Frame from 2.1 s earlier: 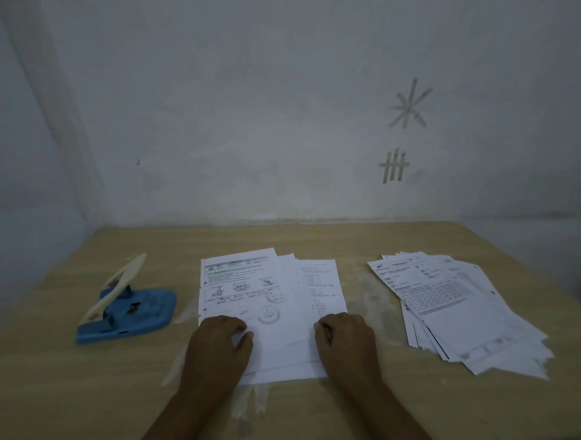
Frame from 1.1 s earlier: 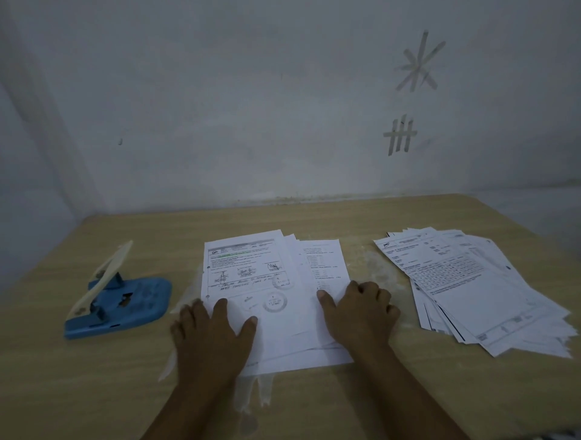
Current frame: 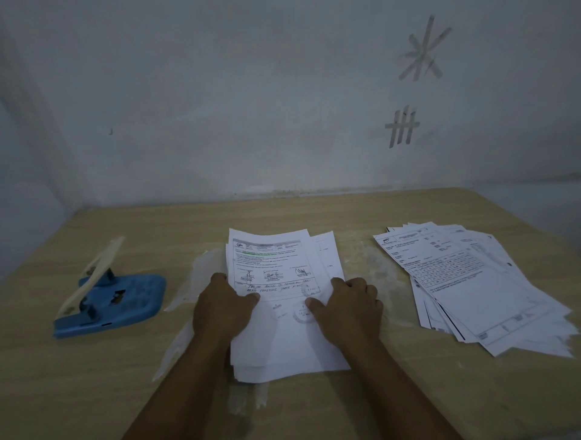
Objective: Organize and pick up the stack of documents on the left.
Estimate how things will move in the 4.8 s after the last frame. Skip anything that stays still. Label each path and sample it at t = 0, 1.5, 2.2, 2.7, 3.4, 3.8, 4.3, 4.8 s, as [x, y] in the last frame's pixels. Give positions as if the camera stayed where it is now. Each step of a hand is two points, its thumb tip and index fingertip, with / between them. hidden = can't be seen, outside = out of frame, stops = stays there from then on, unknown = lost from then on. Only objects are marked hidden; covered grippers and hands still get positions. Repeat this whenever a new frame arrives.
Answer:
document stack with green highlight and stamps: [283, 301] [280, 206] [289, 223] [283, 218] [280, 227] [279, 224] stops
left hand: [259, 291]/[233, 282] [232, 215]/[223, 194] [229, 199]/[222, 186] [233, 198]/[233, 190] [235, 218]/[234, 210] [233, 218]/[230, 209] [233, 212]/[226, 201] [226, 186]/[228, 177]
right hand: [308, 293]/[333, 285] [326, 217]/[326, 206] [342, 201]/[340, 198] [345, 197]/[333, 196] [331, 215]/[327, 213] [325, 219]/[325, 214] [335, 205]/[360, 178] [334, 184]/[337, 165]

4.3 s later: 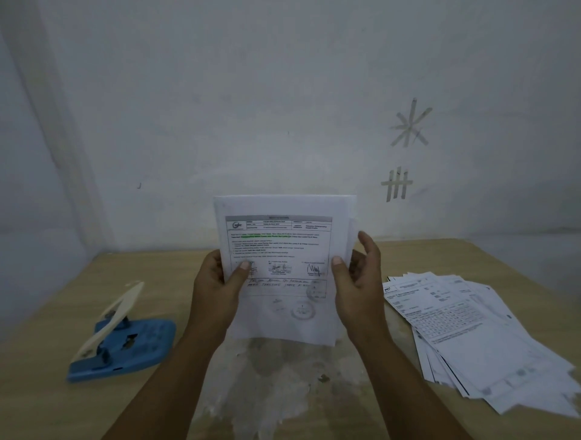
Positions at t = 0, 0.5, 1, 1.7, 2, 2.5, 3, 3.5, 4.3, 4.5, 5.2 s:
document stack with green highlight and stamps: [283, 274] [283, 273] [288, 274] [285, 278] [254, 300] [179, 339] [162, 350] [161, 352] [169, 343] [190, 330] [260, 278]
blue hole puncher with cream lever: [121, 342] [121, 342] [121, 342] [121, 342] [121, 342] [121, 342] [109, 352] [149, 318] [114, 347] [122, 342] [122, 342]
left hand: [246, 262]/[240, 251] [241, 240]/[244, 232] [240, 280]/[244, 276] [230, 317]/[237, 309] [181, 325]/[174, 308] [80, 292]/[87, 292] [125, 267]/[129, 280] [144, 290]/[136, 290] [117, 270]/[124, 278] [116, 261]/[125, 266] [210, 277]/[212, 265]
right hand: [336, 258]/[358, 233] [335, 240]/[338, 223] [335, 275]/[334, 267] [326, 292]/[322, 291] [297, 307]/[289, 305] [227, 338]/[216, 335] [207, 341]/[195, 344] [203, 337]/[192, 339] [214, 331]/[206, 329] [233, 320]/[227, 318] [302, 288]/[295, 282]

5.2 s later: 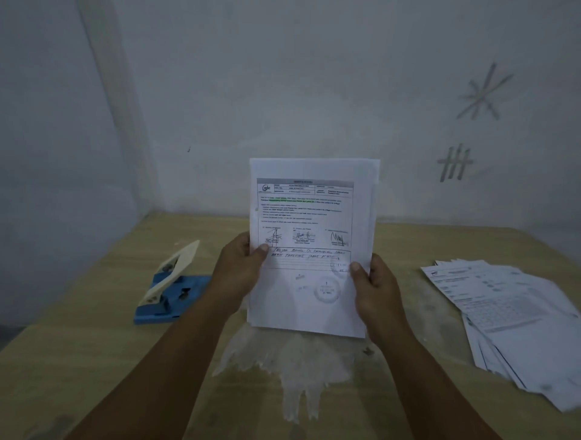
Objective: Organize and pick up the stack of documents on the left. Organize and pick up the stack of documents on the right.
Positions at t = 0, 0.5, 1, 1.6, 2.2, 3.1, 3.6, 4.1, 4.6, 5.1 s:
document stack with green highlight and stamps: [310, 248] [317, 236] [316, 244] [314, 252] [314, 255] [305, 252] stops
document stack with printed table: [513, 324] [513, 324] [513, 324] [513, 324] [513, 324] [513, 324] [501, 324] [492, 322] [485, 322] [481, 327]
left hand: [264, 241]/[265, 230] [270, 253]/[277, 242] [276, 249]/[278, 243] [284, 248]/[285, 244] [286, 249]/[274, 244] [378, 273]/[380, 265] [461, 313]/[456, 310] [496, 319]/[462, 311] [483, 320]/[472, 314] [466, 318]/[469, 322]
right hand: [355, 261]/[349, 255] [355, 267]/[348, 259] [358, 260]/[354, 259] [349, 248]/[353, 250] [350, 249]/[358, 248] [474, 292]/[467, 292] [564, 321]/[571, 314] [560, 321]/outside [552, 325]/[577, 328] [541, 327]/[566, 331]

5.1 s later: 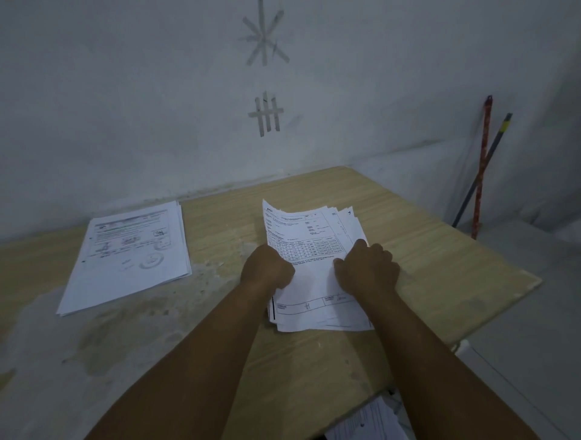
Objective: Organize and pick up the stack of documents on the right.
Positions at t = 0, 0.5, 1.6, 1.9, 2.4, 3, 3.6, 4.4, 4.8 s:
document stack with printed table: [316, 266] [309, 252] [263, 226] [211, 206] [130, 229] [126, 235] [135, 234] [136, 235] [129, 241]
left hand: [283, 270]/[284, 273] [282, 260]/[276, 246] [223, 247]/[216, 224] [158, 246]/[148, 221] [4, 247]/outside outside [12, 276]/[15, 259] [23, 309]/[34, 292] [8, 319]/[24, 302]
right hand: [339, 254]/[359, 249] [334, 255]/[365, 246] [300, 230]/[299, 220] [249, 221]/[247, 206] [154, 232]/[153, 216] [134, 208]/[123, 189] [152, 246]/[140, 234] [162, 270]/[151, 270] [153, 268]/[141, 265]

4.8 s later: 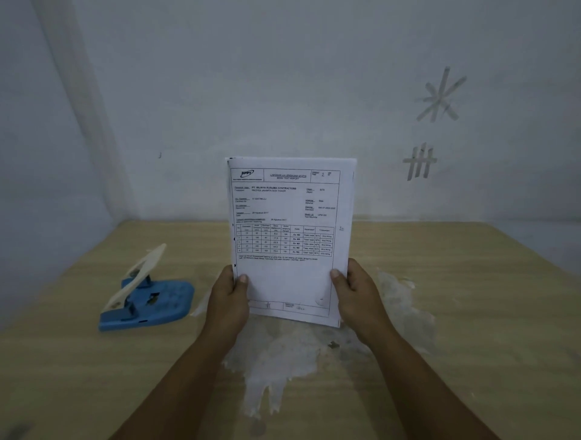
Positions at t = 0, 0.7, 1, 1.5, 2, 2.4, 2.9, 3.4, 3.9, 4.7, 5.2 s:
document stack with printed table: [289, 243] [231, 280] [199, 299] [177, 306] [178, 310] [178, 310] [182, 306] [190, 307] [180, 305] [258, 247] [282, 234]
blue hole puncher with cream lever: [145, 298] [145, 298] [145, 298] [134, 302] [137, 303] [136, 304] [164, 280] [134, 295] [138, 301] [143, 297] [143, 297]
left hand: [242, 275]/[251, 267] [135, 281]/[141, 283] [96, 263]/[106, 266] [133, 248]/[139, 249] [153, 243]/[157, 247] [148, 234]/[155, 251] [164, 246]/[165, 251] [180, 266]/[168, 265] [152, 234]/[154, 250] [209, 232]/[196, 215] [232, 236]/[239, 223]
right hand: [335, 270]/[327, 265] [279, 291]/[272, 292] [249, 306]/[237, 303] [220, 303]/[216, 298] [216, 301]/[217, 297] [217, 299]/[219, 295] [215, 298]/[213, 293] [218, 296]/[216, 291] [219, 295]/[218, 288] [301, 262]/[298, 254] [320, 261]/[316, 251]

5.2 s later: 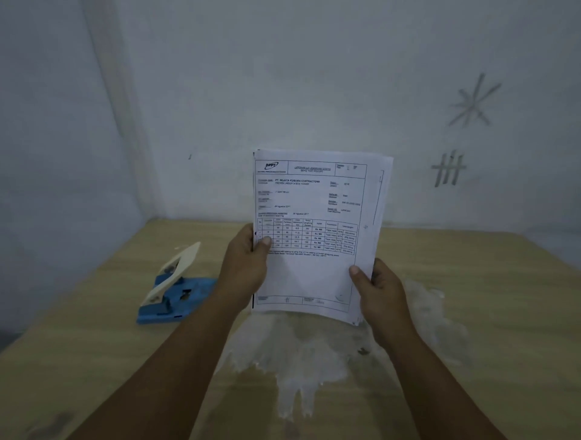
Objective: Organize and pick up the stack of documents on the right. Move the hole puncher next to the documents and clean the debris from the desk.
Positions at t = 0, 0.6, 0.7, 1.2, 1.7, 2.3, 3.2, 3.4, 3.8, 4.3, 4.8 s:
document stack with printed table: [316, 238] [314, 252] [313, 257] [313, 255] stops
blue hole puncher with cream lever: [177, 294] [177, 294] [177, 294] [177, 294] [177, 294] [177, 294] [177, 294] [177, 294] [182, 293] [187, 290] [194, 289]
left hand: [266, 238]/[275, 225] [273, 259]/[275, 253] [276, 262]/[275, 255] [283, 250]/[283, 250] [290, 249]/[284, 249] [284, 252]/[279, 253] [257, 265]/[254, 254] [229, 277]/[229, 265] [186, 309]/[156, 275] [194, 315]/[170, 276] [175, 299]/[176, 274]
right hand: [353, 266]/[350, 256] [356, 273]/[352, 272] [356, 274]/[351, 275] [347, 257]/[350, 254] [343, 253]/[350, 250] [343, 253]/[353, 251] [309, 263]/[315, 251] [282, 276]/[288, 264] [254, 291]/[260, 277] [265, 295]/[271, 281] [255, 288]/[261, 275]

